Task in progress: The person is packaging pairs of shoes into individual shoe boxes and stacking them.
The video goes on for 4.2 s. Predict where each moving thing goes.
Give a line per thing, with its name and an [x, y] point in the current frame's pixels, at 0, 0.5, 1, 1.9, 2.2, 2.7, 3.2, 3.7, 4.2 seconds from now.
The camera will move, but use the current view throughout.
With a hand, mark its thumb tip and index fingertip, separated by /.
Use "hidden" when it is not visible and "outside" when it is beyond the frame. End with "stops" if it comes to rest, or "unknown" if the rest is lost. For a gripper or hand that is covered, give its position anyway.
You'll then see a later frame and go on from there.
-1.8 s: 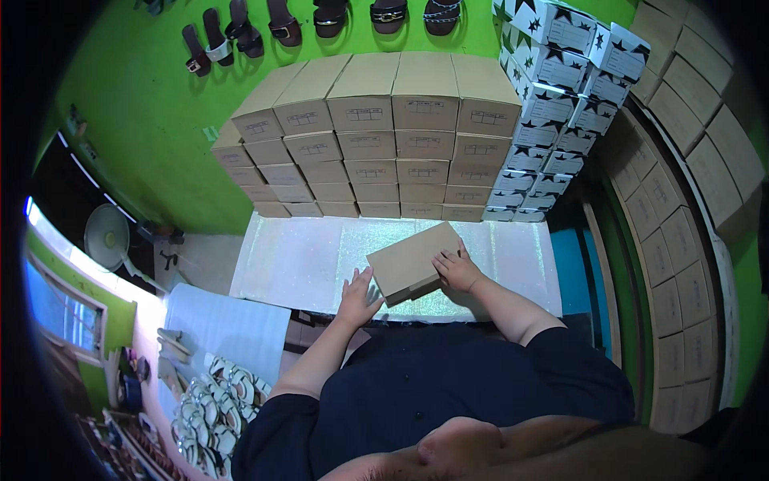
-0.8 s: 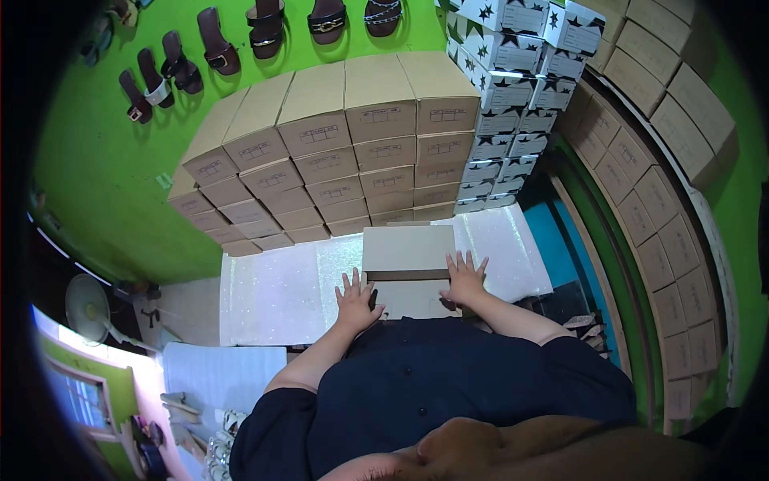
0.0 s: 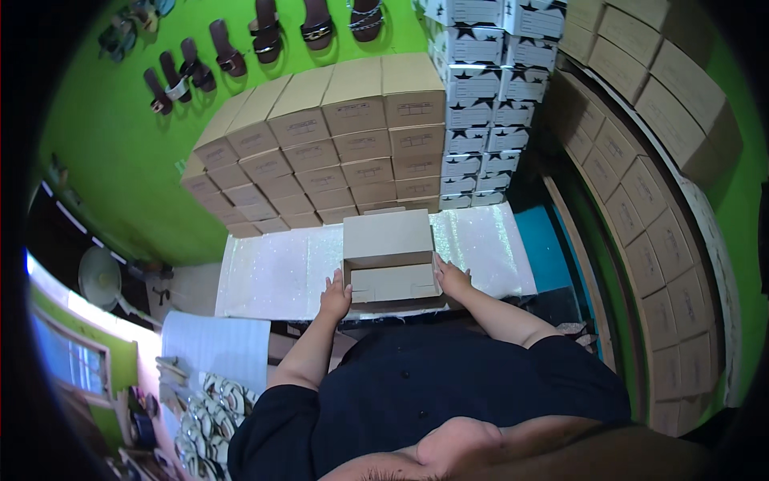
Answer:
beige and grey mule shoe: [172, 375] [172, 375] [172, 375] [172, 375] [172, 375] [180, 360] [209, 330] [263, 302] [463, 235]
beige and grey mule shoe: [172, 364] [172, 364] [172, 364] [172, 364] [172, 364] [179, 349] [203, 314] [258, 277] [475, 217]
left hand: [353, 287]/[337, 270] [305, 333]/[278, 321] [220, 405]/[189, 393] [207, 452]/[188, 446] [210, 452]/[191, 449] [211, 452]/[191, 448] [202, 445]/[178, 433] [209, 417]/[183, 392] [307, 341]/[289, 298]
right hand: [435, 273]/[437, 253] [417, 269]/[424, 246] [294, 330]/[290, 310] [196, 377]/[193, 359] [185, 379]/[183, 356] [198, 355]/[195, 343] [244, 324]/[224, 312] [312, 303]/[296, 286] [482, 259]/[494, 238]

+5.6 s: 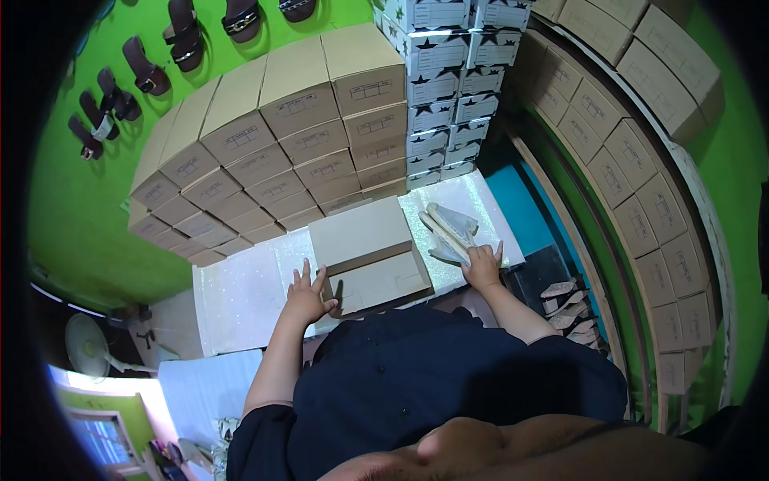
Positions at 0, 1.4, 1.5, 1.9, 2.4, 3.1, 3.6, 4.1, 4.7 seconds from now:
beige and grey mule shoe: [442, 240] [376, 295] [378, 296] [383, 295] [374, 300] stops
beige and grey mule shoe: [455, 225] [451, 242] [451, 242] [451, 242] [448, 239] [400, 254] [372, 275] stops
left hand: [336, 307]/[324, 267] [362, 316]/[362, 289] [361, 315]/[363, 290] [360, 311]/[364, 289] [359, 311]/[364, 289] stops
right hand: [463, 265]/[470, 253] [410, 284]/[400, 278] [410, 285]/[400, 279] [412, 286]/[406, 273] [461, 272]/[476, 245] [438, 278]/[438, 252] [405, 286]/[401, 269] [400, 284]/[400, 273] [405, 289]/[406, 271]

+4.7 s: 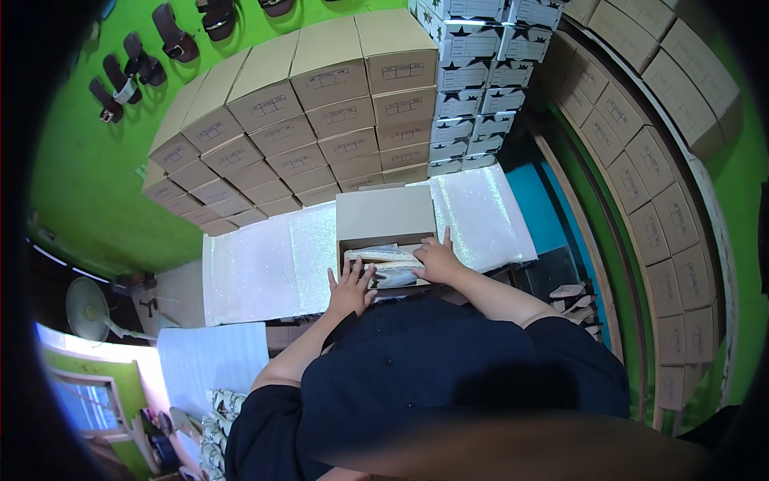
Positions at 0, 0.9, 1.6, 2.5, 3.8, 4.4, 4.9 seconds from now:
left hand: [374, 292]/[370, 264] [348, 284]/[337, 255] [350, 283]/[338, 256] [349, 283]/[338, 255] [376, 278]/[369, 237] [375, 275]/[378, 237] [379, 276]/[377, 245]
right hand: [416, 273]/[419, 255] [434, 265]/[429, 238] [401, 279]/[395, 266] [413, 208]/[426, 192] [430, 218]/[417, 221] [432, 219]/[421, 220] [432, 222]/[425, 220]

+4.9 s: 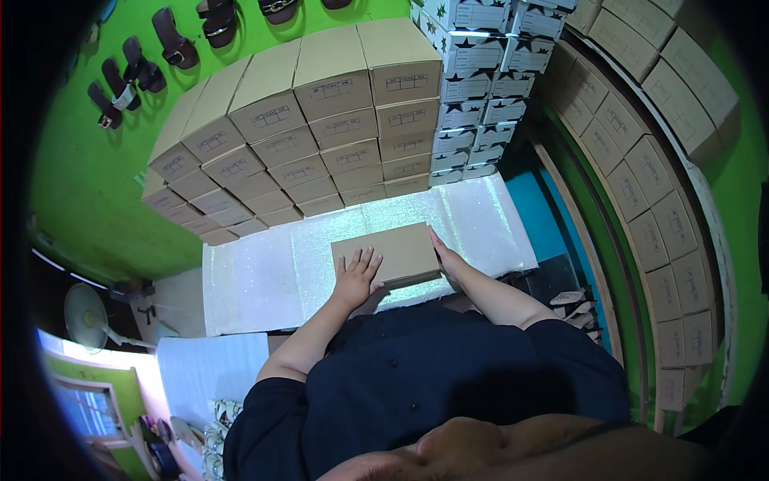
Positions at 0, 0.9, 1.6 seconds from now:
brown cardboard shoe box: [387, 257] [371, 256] [326, 253]
left hand: [382, 287]/[380, 256] [355, 287]/[348, 253] [327, 287]/[295, 240]
right hand: [434, 233]/[426, 230] [425, 262]/[397, 236] [347, 265]/[324, 222]

